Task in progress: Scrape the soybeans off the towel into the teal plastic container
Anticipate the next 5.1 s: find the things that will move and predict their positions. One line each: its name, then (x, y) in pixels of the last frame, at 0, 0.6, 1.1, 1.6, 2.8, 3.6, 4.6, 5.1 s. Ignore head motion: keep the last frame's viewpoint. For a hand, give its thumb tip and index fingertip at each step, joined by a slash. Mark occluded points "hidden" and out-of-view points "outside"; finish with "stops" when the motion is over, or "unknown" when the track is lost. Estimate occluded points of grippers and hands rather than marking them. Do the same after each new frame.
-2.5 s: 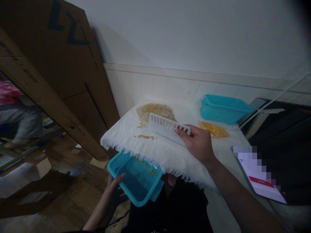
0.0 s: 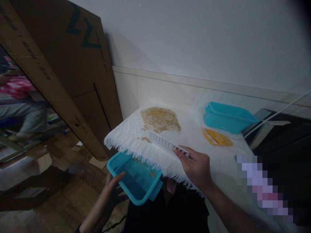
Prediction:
teal plastic container: (135, 177) (134, 177) (134, 177) (133, 176) (132, 173) (132, 174) (130, 172) (129, 171)
white slotted plastic scraper: (168, 145) (172, 142) (167, 145) (164, 148) (162, 141) (160, 146) (155, 152) (156, 142)
small cluster of soybeans: (145, 139) (145, 139) (144, 139) (144, 142) (144, 139) (141, 142) (141, 139) (138, 140)
right hand: (177, 149)/(172, 149) (180, 145)/(177, 145) (175, 148)/(171, 149) (173, 150)/(168, 150) (170, 143)/(168, 144) (168, 147)/(164, 149) (164, 151)/(159, 153) (164, 144)/(160, 145)

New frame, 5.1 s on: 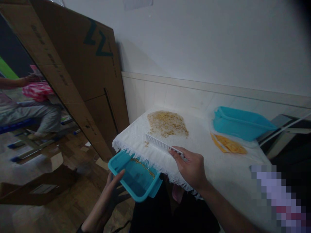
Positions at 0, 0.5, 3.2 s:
white slotted plastic scraper: (164, 147) (160, 149) (176, 134)
right hand: (172, 149)/(168, 150) (168, 151)/(164, 151) (181, 141)/(177, 139)

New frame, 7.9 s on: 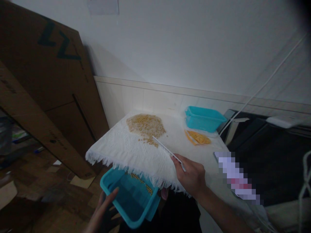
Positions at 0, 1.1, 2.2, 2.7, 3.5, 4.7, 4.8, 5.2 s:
white slotted plastic scraper: (168, 151) (156, 141) (154, 126) (162, 131) (160, 137) (168, 143) (170, 146) (168, 149)
right hand: (175, 156)/(171, 156) (161, 138)/(164, 139) (156, 119)/(162, 124) (168, 130)/(168, 132) (166, 139)/(164, 139) (175, 146)/(172, 147) (177, 149)/(174, 149) (176, 152)/(172, 153)

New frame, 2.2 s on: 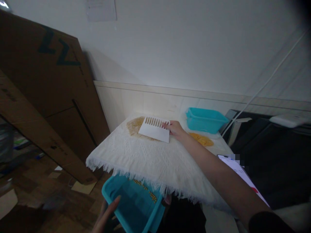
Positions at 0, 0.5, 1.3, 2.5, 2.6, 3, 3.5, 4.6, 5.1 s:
teal plastic container: hidden hidden (136, 205) (136, 205) (135, 205) (135, 205) (134, 204) (130, 199) (130, 199)
white slotted plastic scraper: (155, 129) (164, 134) (162, 140) (170, 147) (172, 150) (170, 153) (168, 154) (154, 165) (162, 155)
right hand: (157, 122)/(164, 127) (170, 133)/(169, 135) (168, 142)/(166, 142) (178, 150)/(174, 150) (180, 153)/(176, 153) (178, 157)/(174, 157) (176, 159)/(173, 159) (163, 166)/(158, 168) (171, 155)/(168, 157)

